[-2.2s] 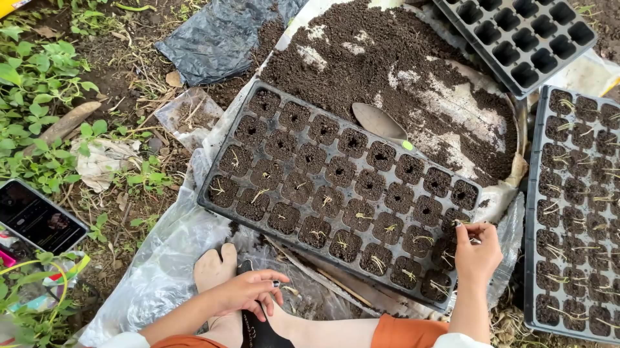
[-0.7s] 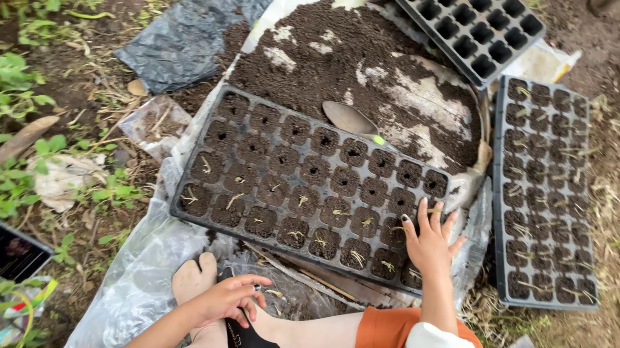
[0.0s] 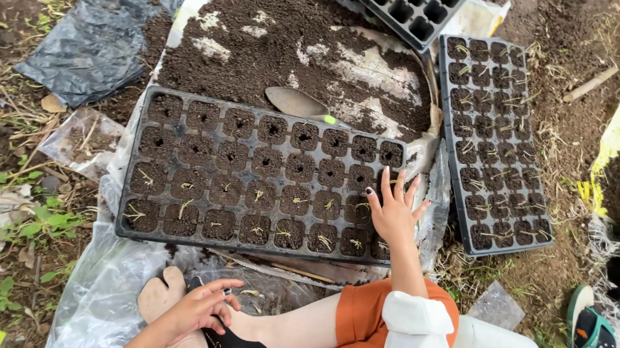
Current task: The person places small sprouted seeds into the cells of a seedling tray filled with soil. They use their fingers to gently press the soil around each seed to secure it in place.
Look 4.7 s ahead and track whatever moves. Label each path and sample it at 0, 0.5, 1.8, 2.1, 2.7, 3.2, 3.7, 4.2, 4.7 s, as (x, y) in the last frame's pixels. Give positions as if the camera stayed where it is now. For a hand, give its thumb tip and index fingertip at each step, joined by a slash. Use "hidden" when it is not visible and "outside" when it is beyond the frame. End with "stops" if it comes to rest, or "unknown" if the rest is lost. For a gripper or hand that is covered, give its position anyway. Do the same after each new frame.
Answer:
left hand: (228, 291)/(243, 284) (226, 290)/(241, 283) (218, 286)/(233, 279) stops
right hand: (370, 191)/(386, 170) (371, 191)/(384, 170) (406, 240)/(407, 239) (412, 244)/(404, 236) (434, 251)/(455, 252) (434, 256)/(444, 249) (423, 228)/(425, 215) (443, 244)/(438, 229) (420, 238)/(422, 233)

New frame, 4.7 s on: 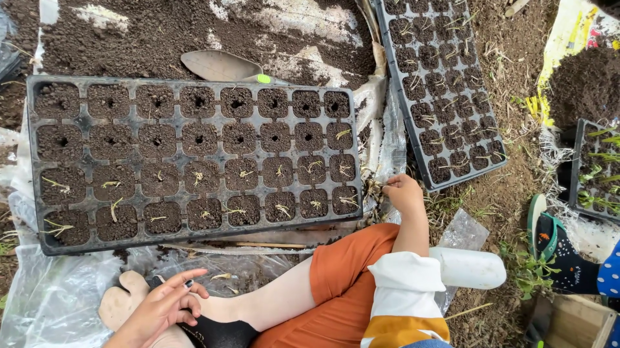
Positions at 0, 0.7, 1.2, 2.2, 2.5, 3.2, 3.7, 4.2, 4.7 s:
sprouted seed with pale shoot: hidden (398, 165) (392, 162) (396, 163) (395, 164) (403, 167) (401, 163) (400, 159) (397, 110)
left hand: (189, 284)/(206, 272) (191, 283)/(206, 272) (189, 280)/(204, 270) (189, 281)/(204, 270) (189, 280)/(204, 269) (187, 281)/(203, 270) (188, 281)/(204, 270) (188, 281)/(204, 269) (159, 260)/(187, 247)
right hand: (386, 188)/(388, 183) (403, 160)/(401, 163) (391, 172)/(390, 155) (395, 169)/(404, 161) (392, 176)/(401, 158) (392, 166)/(401, 154) (404, 165)/(402, 157) (400, 166)/(398, 157) (402, 119)/(401, 103)

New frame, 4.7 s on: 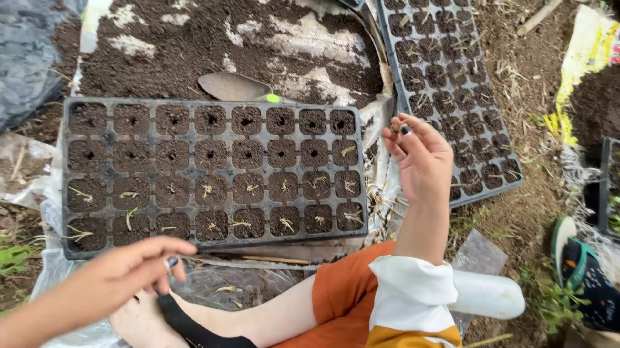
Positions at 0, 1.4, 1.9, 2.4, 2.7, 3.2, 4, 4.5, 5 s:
sprouted seed with pale shoot: (397, 127) (325, 155) (326, 155) (326, 154) (321, 153) (322, 150) (321, 152) (321, 155) (334, 150)
left hand: (167, 264)/(194, 254) (318, 146)/(320, 150) (318, 146)/(321, 149) (320, 144)/(321, 146) (314, 140)/(318, 141) (315, 141)/(318, 137) (309, 142)/(311, 144) (311, 145)/(312, 149) (324, 139)/(323, 147)
right hand: (401, 135)/(400, 120) (323, 159)/(335, 139) (323, 157)/(335, 141) (322, 157)/(331, 141) (326, 157)/(327, 145) (327, 152)/(327, 141) (329, 153)/(328, 144) (327, 156)/(327, 147) (342, 150)/(340, 140)

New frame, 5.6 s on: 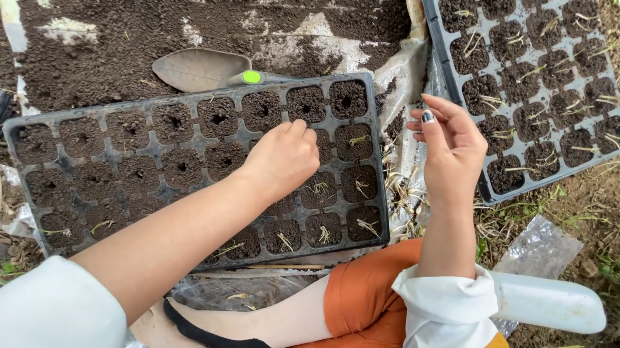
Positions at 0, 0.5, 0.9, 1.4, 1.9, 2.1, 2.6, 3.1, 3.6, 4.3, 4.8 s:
sprouted seed with curved shoot: hidden hidden hidden hidden hidden hidden hidden (436, 184) (258, 175) (260, 154) hidden
left hand: (297, 151)/(298, 154) (303, 158)/(303, 162) (312, 159)/(307, 164) (313, 164)/(310, 166) (248, 169)/(280, 163) (192, 228)/(208, 203) (132, 278)/(141, 248) (139, 288)/(141, 259) (243, 200)/(253, 177) (246, 154)/(259, 141) (259, 154)/(264, 153)
right hand: (428, 120)/(425, 99) (432, 118)/(429, 98) (433, 116)/(429, 99) (405, 121)/(400, 109) (405, 160)/(394, 177) (443, 210)/(434, 197) (439, 212)/(428, 194) (438, 203)/(435, 189) (267, 192)/(272, 182) (371, 140)/(360, 132) (384, 132)/(368, 130)

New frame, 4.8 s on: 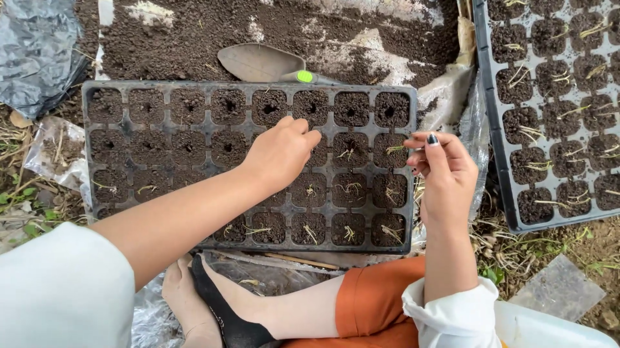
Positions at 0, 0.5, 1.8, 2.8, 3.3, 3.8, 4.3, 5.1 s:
left hand: (304, 145)/(309, 146) (303, 145)/(306, 147) (301, 180)/(301, 130) (319, 191)/(324, 128) (313, 190)/(318, 126) (305, 186)/(306, 124) (298, 187)/(297, 124) (297, 186)/(297, 125)
right hand: (432, 141)/(417, 136) (433, 137)/(417, 138) (339, 174)/(357, 136) (322, 207)/(327, 159) (325, 182)/(339, 142) (326, 178)/(345, 136) (337, 183)/(373, 141) (336, 170)/(352, 128)

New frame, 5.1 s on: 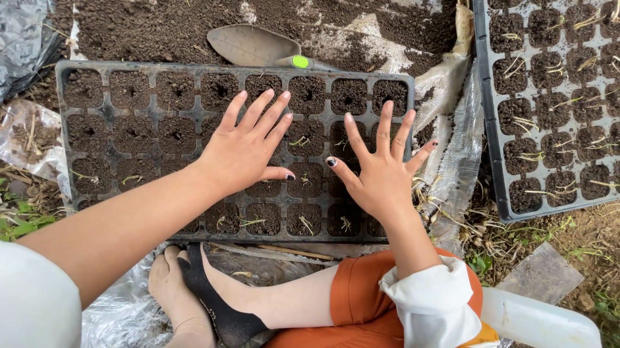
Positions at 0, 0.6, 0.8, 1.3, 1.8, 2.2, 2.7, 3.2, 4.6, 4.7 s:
left hand: (291, 176)/(290, 112) (287, 177)/(285, 114) (289, 181)/(289, 118) (300, 187)/(302, 125) (304, 193)/(299, 125) (281, 199)/(295, 144) (297, 191)/(319, 138) (302, 190)/(321, 134) (298, 194)/(322, 143) (299, 192)/(324, 142)

